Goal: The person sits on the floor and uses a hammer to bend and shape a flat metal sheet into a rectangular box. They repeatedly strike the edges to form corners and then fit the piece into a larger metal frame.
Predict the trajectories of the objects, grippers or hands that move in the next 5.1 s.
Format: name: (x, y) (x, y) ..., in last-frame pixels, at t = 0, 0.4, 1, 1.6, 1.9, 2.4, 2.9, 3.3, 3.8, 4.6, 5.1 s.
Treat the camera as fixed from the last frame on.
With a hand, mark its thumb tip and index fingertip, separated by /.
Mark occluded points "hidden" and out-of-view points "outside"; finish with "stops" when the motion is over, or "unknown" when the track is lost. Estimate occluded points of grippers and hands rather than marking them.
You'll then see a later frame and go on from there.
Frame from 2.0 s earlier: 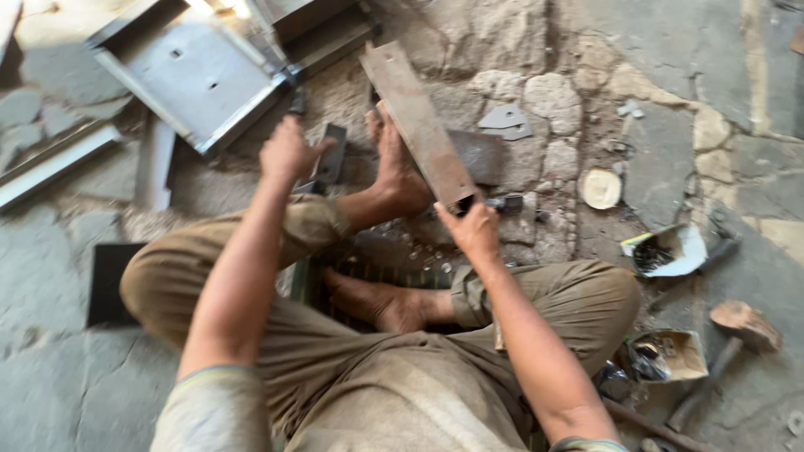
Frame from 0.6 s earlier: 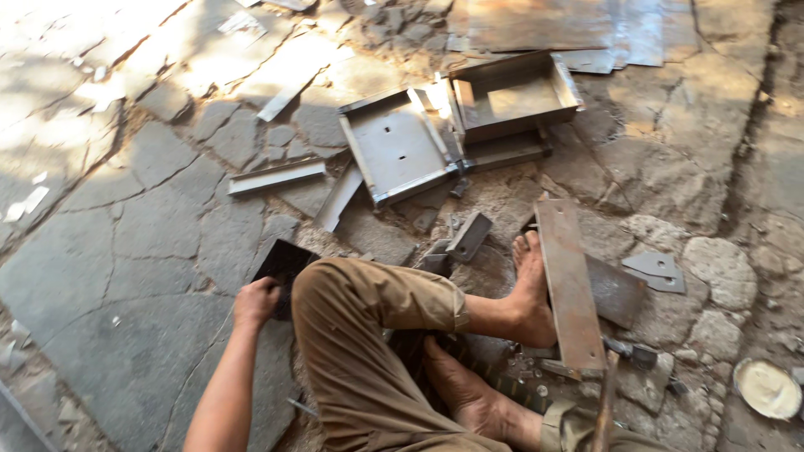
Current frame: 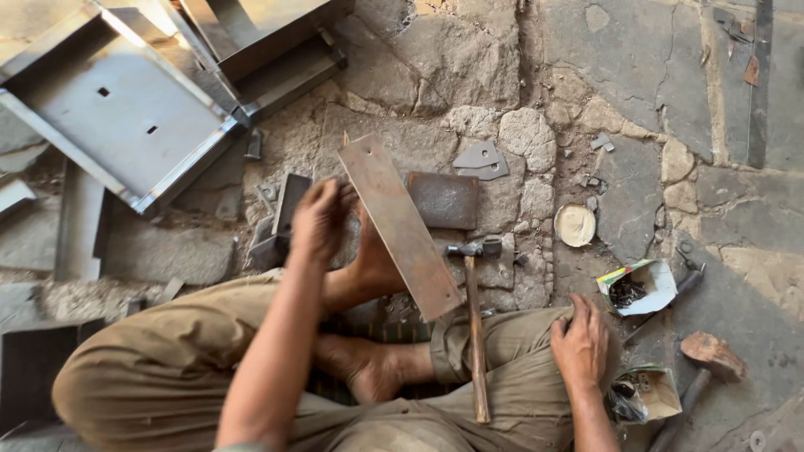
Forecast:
rusty sheet-metal box: (401, 227) (401, 227) (401, 227) (401, 227) (401, 227) (411, 220) (411, 229) (420, 243) (416, 244) (425, 212) (424, 207)
small wooden-handled hammer: (475, 320) (475, 320) (475, 320) (475, 320) (475, 320) (475, 320) (475, 320) (475, 320) (475, 320) (530, 263) (423, 154)
steel block with a hole: (291, 205) (291, 205) (291, 205) (291, 205) (291, 205) (291, 205) (291, 205) (317, 204) (341, 199) (389, 189) hidden
left hand: (330, 182)/(336, 178) (372, 172)/(382, 170) (379, 172)/(382, 165) (391, 175)/(395, 174) (391, 171)/(395, 170) (375, 164)/(381, 151) (339, 194)/(303, 194) (331, 199)/(310, 203) (352, 165)/(383, 156) (400, 159)/(401, 142) (397, 160)/(395, 136)
right hand: (563, 320)/(578, 296) (564, 318)/(576, 294) (563, 314)/(578, 294) (564, 311)/(579, 294) (566, 310)/(581, 294) (423, 185)/(425, 169) (382, 150)/(388, 142) (383, 154)/(387, 144) (382, 155)/(384, 142) (522, 269)/(531, 254) (492, 213)/(495, 215)

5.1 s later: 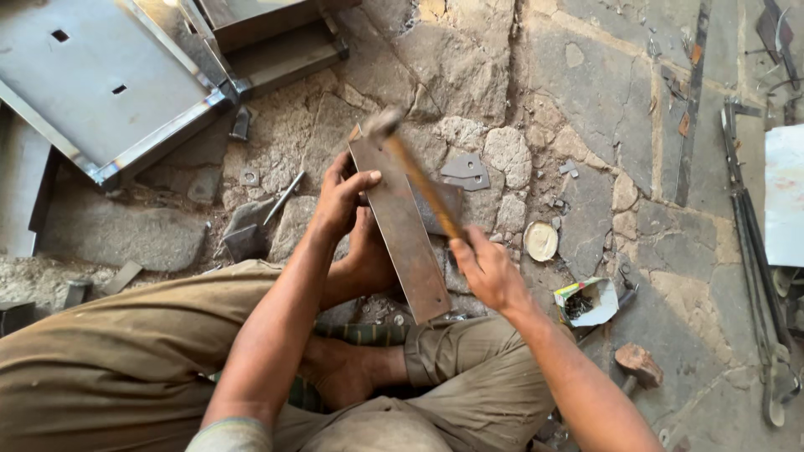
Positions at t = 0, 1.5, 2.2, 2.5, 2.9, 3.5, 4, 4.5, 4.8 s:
rusty sheet-metal box: (400, 230) (399, 221) (414, 219) (416, 220) (417, 218) (404, 214) (397, 219) (399, 174) (496, 157)
small wooden-handled hammer: (425, 186) (537, 228) (464, 201) (579, 260) (460, 187) (477, 208) (449, 226) (500, 234) (523, 237)
steel block with a hole: hidden hidden hidden hidden hidden hidden (197, 200) (275, 253) (275, 253)
left hand: (373, 176)/(369, 148) (373, 169)/(370, 143) (391, 163)/(387, 140) (392, 164)/(386, 140) (395, 165)/(391, 142) (379, 153)/(375, 135) (222, 178)/(160, 171) (297, 218)/(257, 214) (315, 317)/(280, 282)
right hand: (465, 243)/(463, 244) (521, 259)/(509, 255) (512, 249)/(507, 255) (521, 261)/(507, 248) (518, 239)/(515, 250) (495, 241)/(483, 265) (429, 250)/(461, 222) (415, 187)/(447, 159) (522, 206)/(524, 183)

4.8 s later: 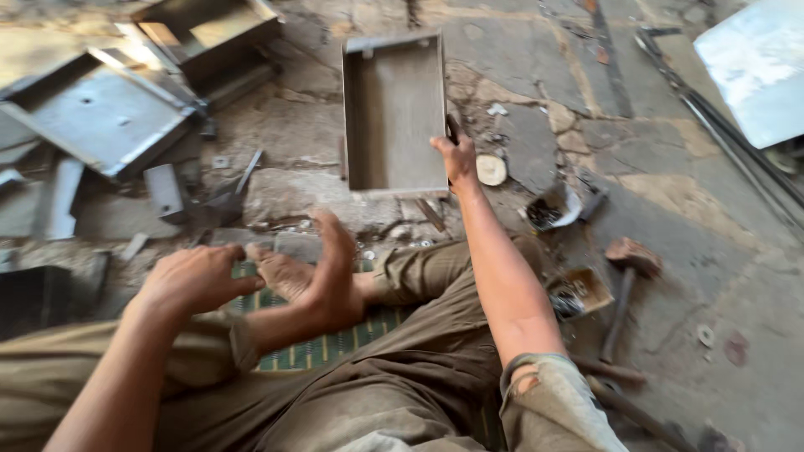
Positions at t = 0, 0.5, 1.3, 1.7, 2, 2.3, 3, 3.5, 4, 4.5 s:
rusty sheet-metal box: (396, 116) (323, 159) (313, 202) (320, 202) (319, 199) (320, 201) (325, 222) (329, 213) (326, 206) (322, 211)
small wooden-handled hammer: (445, 169) (389, 187) (439, 208) (403, 215) (398, 223) (394, 226) (392, 148) (375, 138) (411, 204) (410, 223)
left hand: (258, 272)/(231, 257) (288, 157)/(280, 151) (307, 190)/(318, 159) (318, 204)/(346, 167) (318, 201)/(345, 167) (322, 200)/(347, 164) (284, 218)/(282, 198) (290, 204)/(290, 183) (311, 190)/(321, 161) (334, 212)/(347, 174)
right hand: (433, 144)/(434, 127) (378, 182)/(383, 161) (450, 238)/(452, 214) (423, 242)/(417, 220) (418, 245)/(411, 224) (412, 251)/(406, 231) (427, 180)/(415, 155) (417, 171)/(406, 144) (432, 232)/(429, 207) (429, 245)/(420, 225)

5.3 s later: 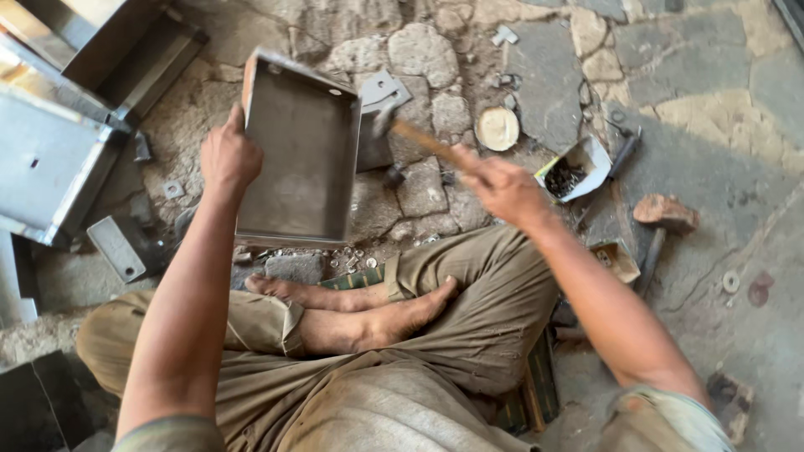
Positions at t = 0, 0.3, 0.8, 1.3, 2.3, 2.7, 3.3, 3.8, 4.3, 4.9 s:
rusty sheet-metal box: (299, 151) (307, 168) (329, 163) (287, 163) (328, 126) (320, 123) (326, 150) (331, 154) (248, 265) outside
small wooden-handled hammer: (430, 143) (409, 116) (351, 152) (474, 159) (343, 164) (436, 217) (440, 208) stops
metal frame tray with two slots: (35, 161) (35, 161) (35, 161) (35, 161) (35, 161) (35, 161) outside outside outside (98, 369)
left hand: (250, 145)/(244, 113) (260, 171)/(251, 148) (281, 159)/(279, 131) (307, 119)/(317, 117) (343, 180)/(345, 142) (345, 173)/(334, 127) (84, 216)/(44, 207) (8, 373)/(10, 371) outside outside
right hand: (462, 177)/(451, 149) (455, 150)/(436, 118) (407, 175)/(379, 146) (494, 206)/(494, 164) (398, 189)/(367, 160) (465, 243)/(447, 210) (390, 251)/(377, 215) (343, 215)/(349, 212) unknown

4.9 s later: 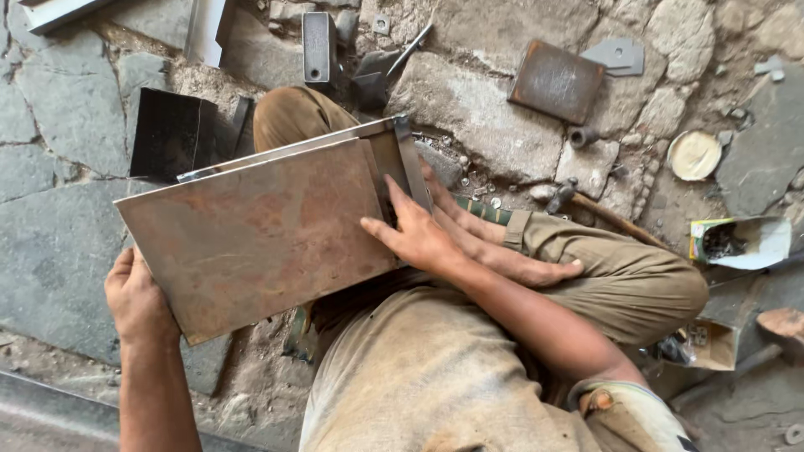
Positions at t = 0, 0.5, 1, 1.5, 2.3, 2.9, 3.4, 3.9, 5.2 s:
rusty sheet-metal box: (258, 236) (307, 206) (342, 188) (356, 158) (303, 185) (294, 199) (327, 167) (324, 174) (277, 190)
metal frame tray with two slots: (339, 157) (378, 143) (344, 200) (346, 201) (402, 155) (413, 158) (412, 150) (402, 144) (348, 213)
left hand: (137, 244)/(160, 245) (209, 227)/(228, 219) (220, 203)/(242, 193) (228, 161)/(243, 187) (212, 197)/(221, 196) (211, 205)/(227, 194) (202, 203)/(224, 190) (207, 209)/(225, 201) (27, 229)/outside
right hand: (371, 222)/(394, 178) (445, 176)/(421, 150) (434, 166)/(441, 144) (447, 138)/(446, 137) (434, 163)/(432, 143) (439, 163)/(441, 132) (458, 143)/(435, 110) (436, 164)/(442, 121) (411, 183)/(414, 165)

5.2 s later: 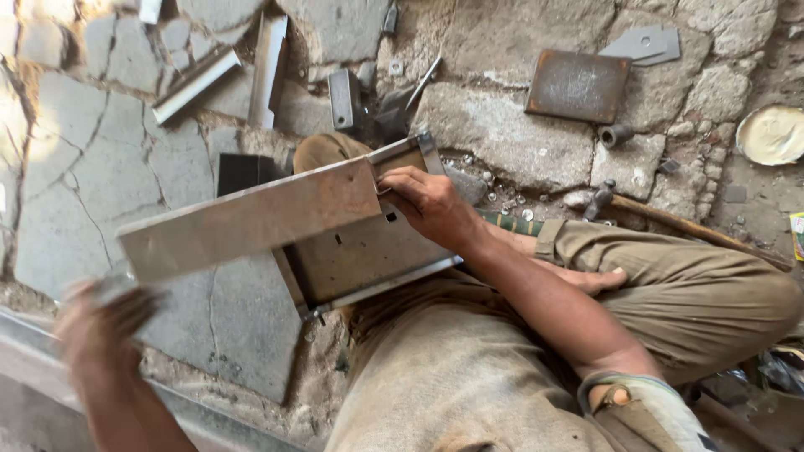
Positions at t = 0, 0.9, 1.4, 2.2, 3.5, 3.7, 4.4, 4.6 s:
rusty sheet-metal box: (251, 220) (390, 58) (522, 63) (511, 73) (513, 77) (513, 75) (513, 69) (520, 57)
small wooden-handled hammer: (681, 226) (662, 234) (754, 200) (696, 175) (695, 172) (679, 173) (715, 189) (633, 238)
left hand: (95, 267)/(83, 262) (394, 120)/(404, 5) (567, 99)/(594, 31) (566, 86)/(579, 54) (569, 88)/(579, 64) (570, 87)/(582, 61) (572, 88)/(578, 52) (583, 74)/(591, 37)
right hand: (384, 199)/(380, 183) (622, 223)/(627, 211) (729, 202)/(751, 172) (678, 175)/(669, 153) (673, 170)/(680, 142) (658, 173)/(657, 152) (677, 180)/(669, 163) (613, 202)/(607, 188)

